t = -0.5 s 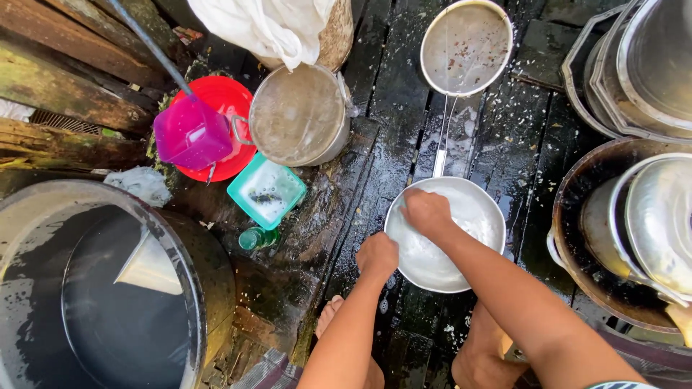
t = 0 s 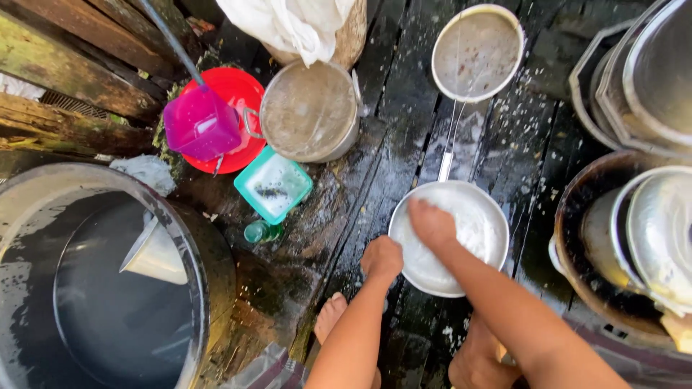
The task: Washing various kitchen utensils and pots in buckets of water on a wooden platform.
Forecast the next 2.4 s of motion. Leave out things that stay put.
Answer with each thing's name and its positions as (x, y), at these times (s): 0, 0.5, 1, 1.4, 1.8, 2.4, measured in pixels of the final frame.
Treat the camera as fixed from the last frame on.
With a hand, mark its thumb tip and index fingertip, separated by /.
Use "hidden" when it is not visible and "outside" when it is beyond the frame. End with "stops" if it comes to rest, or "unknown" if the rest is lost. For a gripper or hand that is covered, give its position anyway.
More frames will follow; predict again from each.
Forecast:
shallow round silver pan: (449, 239) (448, 248) (448, 253) (447, 241) (426, 225) (427, 231)
small blue-green scrubbing sponge: hidden hidden (402, 232) (402, 217) (397, 201) (375, 221)
left hand: (398, 244)/(392, 250) (391, 245)/(389, 251) (391, 243)/(386, 242) (393, 229)/(387, 230) (371, 224)/(366, 223) (373, 237)/(367, 234)
right hand: (416, 217)/(415, 212) (429, 224)/(430, 219) (412, 235)/(405, 222) (409, 219)/(407, 206) (399, 209)/(398, 196) (383, 219)/(380, 210)

